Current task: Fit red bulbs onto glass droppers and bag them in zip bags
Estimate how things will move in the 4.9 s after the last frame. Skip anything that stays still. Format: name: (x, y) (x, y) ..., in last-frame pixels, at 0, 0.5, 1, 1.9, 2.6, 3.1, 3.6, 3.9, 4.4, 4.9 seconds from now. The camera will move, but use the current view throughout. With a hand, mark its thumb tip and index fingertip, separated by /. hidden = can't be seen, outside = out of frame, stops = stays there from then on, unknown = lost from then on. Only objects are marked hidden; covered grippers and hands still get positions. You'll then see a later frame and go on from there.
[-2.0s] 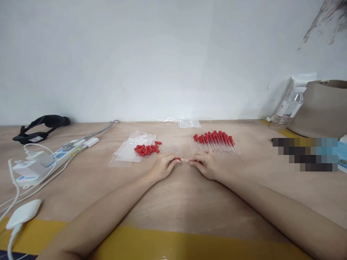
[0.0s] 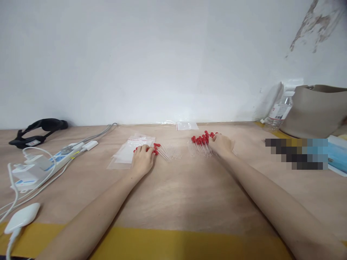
red rubber bulb: hidden hidden hidden (176, 159) (177, 161) (179, 167) (180, 170) (179, 165) (205, 135) hidden
glass dropper tube: hidden hidden hidden (198, 149) (188, 164) (188, 167) (187, 169) (188, 165) hidden hidden
left hand: (154, 152)/(155, 151) (151, 152)/(152, 151) (150, 150)/(149, 152) (178, 161)/(179, 157) (180, 164)/(181, 163) (182, 169)/(183, 170) (183, 171)/(184, 172) (181, 167)/(182, 163) (158, 153)/(154, 155) (156, 155)/(151, 152)
right hand: (211, 138)/(213, 142) (205, 141)/(208, 143) (189, 146)/(193, 148) (204, 154)/(200, 153) (192, 166)/(191, 168) (193, 166)/(191, 168) (190, 167)/(194, 174) (193, 164)/(193, 169) (205, 139)/(207, 144) (195, 146)/(197, 149)

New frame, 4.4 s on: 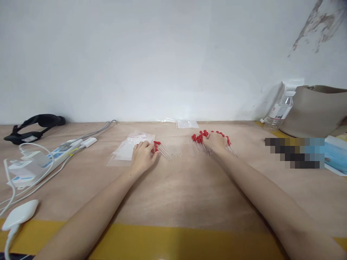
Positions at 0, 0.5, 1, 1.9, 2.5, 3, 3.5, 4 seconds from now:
red rubber bulb: hidden hidden hidden (180, 163) (181, 166) (181, 167) (180, 168) (202, 140)
glass dropper tube: hidden hidden (191, 137) (191, 162) (189, 166) (189, 167) (188, 167) (207, 144)
left hand: (158, 151)/(154, 153) (157, 153)/(151, 150) (161, 151)/(157, 147) (184, 167)/(183, 162) (183, 167)/(185, 168) (184, 169)/(185, 169) (185, 170)/(185, 170) (174, 163)/(174, 156)
right hand: (206, 137)/(207, 142) (195, 144)/(197, 148) (195, 141)/(197, 143) (197, 164)/(194, 163) (195, 166)/(192, 169) (195, 166)/(195, 169) (190, 167)/(193, 173) (204, 145)/(205, 151)

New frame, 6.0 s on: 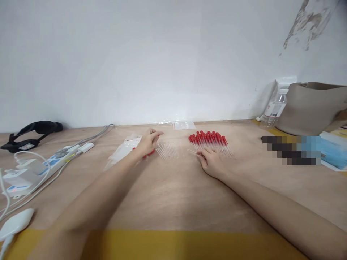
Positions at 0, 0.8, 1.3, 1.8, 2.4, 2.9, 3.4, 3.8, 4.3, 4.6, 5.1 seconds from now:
red rubber bulb: hidden (175, 161) (176, 166) (177, 171) (177, 171) hidden hidden hidden hidden hidden hidden
glass dropper tube: (194, 152) (186, 163) (186, 167) (186, 170) (185, 170) (196, 144) hidden hidden hidden hidden hidden
glass dropper tube: hidden hidden hidden hidden hidden hidden hidden hidden (192, 146) (192, 154) (192, 157)
left hand: (159, 139)/(163, 138) (179, 164)/(180, 163) (180, 168)/(181, 169) (182, 172)/(182, 172) (182, 172)/(183, 172) (177, 170)/(170, 172) (176, 171)/(175, 165) (176, 171)/(176, 166) (158, 152)/(156, 150) (155, 147)/(151, 148) (170, 161)/(169, 161)
right hand: (200, 156)/(197, 156) (192, 166)/(190, 166) (190, 168)/(189, 170) (190, 168)/(192, 173) (187, 168)/(192, 176) (194, 144)/(197, 150) (189, 143)/(193, 144) (182, 149)/(185, 147) (192, 150)/(192, 150) (198, 159)/(195, 155) (199, 159)/(196, 159)

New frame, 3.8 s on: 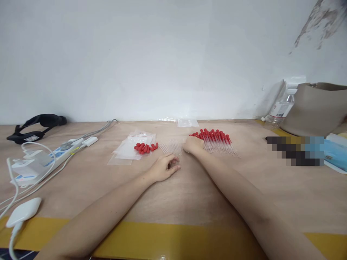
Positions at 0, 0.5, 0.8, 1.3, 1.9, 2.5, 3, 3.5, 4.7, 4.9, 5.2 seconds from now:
red rubber bulb: hidden hidden hidden (177, 156) (180, 159) (181, 164) (180, 167) (180, 164) hidden hidden hidden
glass dropper tube: hidden (196, 143) (196, 151) (196, 154) (191, 162) (190, 165) (190, 166) (188, 164) hidden hidden hidden
left hand: (179, 167)/(180, 162) (162, 147)/(160, 146) (159, 143)/(155, 143) (173, 157)/(173, 157) (182, 162)/(184, 161) (183, 165)/(184, 166) (185, 169)/(184, 168) (184, 166)/(184, 164) (172, 157)/(170, 156) (156, 146)/(152, 142) (155, 147)/(151, 143)
right hand: (185, 146)/(188, 144) (195, 147)/(195, 147) (202, 156)/(199, 152) (203, 156)/(199, 156) (197, 165)/(195, 164) (195, 166)/(194, 168) (194, 166)/(192, 168) (191, 165)/(191, 169) (182, 144)/(186, 147) stops

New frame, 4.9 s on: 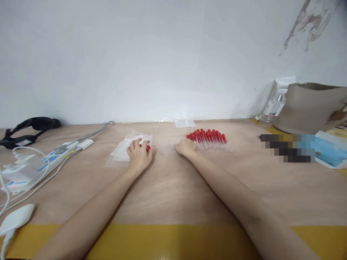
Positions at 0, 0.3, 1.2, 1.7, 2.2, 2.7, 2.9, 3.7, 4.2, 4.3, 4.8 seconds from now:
red rubber bulb: hidden hidden hidden hidden (162, 144) (175, 157) (175, 156) (177, 163) (178, 166) (178, 166) (201, 139)
glass dropper tube: hidden hidden (193, 144) (199, 147) (196, 150) (187, 158) (186, 159) (186, 163) (186, 165) (186, 164) (206, 143)
stack of clear zip bags: (124, 150) (127, 149) (138, 146) stops
pile of red rubber bulbs: (144, 149) (146, 147) hidden hidden hidden (155, 147) stops
left hand: (153, 147)/(150, 143) (152, 149)/(149, 145) (163, 145)/(164, 145) (161, 142)/(164, 142) (166, 146)/(165, 146) (177, 158)/(176, 155) (177, 158)/(177, 155) (180, 165)/(181, 164) (182, 168)/(182, 167) (182, 168)/(182, 167) (171, 160)/(171, 157)
right hand: (177, 145)/(180, 146) (178, 145)/(181, 147) (196, 147)/(198, 152) (201, 151)/(203, 154) (200, 154)/(199, 152) (192, 162)/(188, 160) (192, 163)/(187, 160) (192, 164)/(189, 164) (189, 164)/(192, 170) (189, 164)/(193, 171) (204, 142)/(204, 146)

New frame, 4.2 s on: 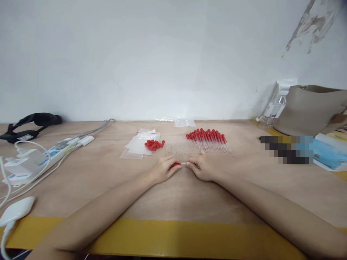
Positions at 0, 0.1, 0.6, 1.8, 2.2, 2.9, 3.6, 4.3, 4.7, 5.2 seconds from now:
red rubber bulb: (177, 165) (176, 164) (200, 139) hidden hidden hidden hidden hidden hidden hidden
glass dropper tube: (184, 164) (184, 163) (205, 143) hidden hidden hidden hidden hidden hidden hidden
red rubber bulb: hidden hidden hidden hidden hidden (161, 139) (173, 157) (176, 163) (176, 165) (178, 159)
glass dropper tube: hidden hidden hidden hidden hidden (193, 139) (185, 158) (185, 163) (185, 165) (187, 161)
left hand: (180, 166)/(180, 165) (180, 166)/(180, 165) (170, 159)/(170, 155) (166, 154)/(160, 153) (159, 147)/(158, 145) (164, 141)/(163, 140) (177, 159)/(173, 156) (179, 164)/(179, 164) (180, 166)/(180, 166) (175, 163)/(175, 150)
right hand: (187, 163)/(190, 168) (187, 163)/(191, 169) (203, 142)/(203, 145) (187, 144)/(190, 145) (187, 145)/(188, 147) (195, 144)/(194, 144) (190, 162)/(190, 163) (190, 163)/(189, 166) (188, 164)/(189, 168) (189, 160)/(190, 166)

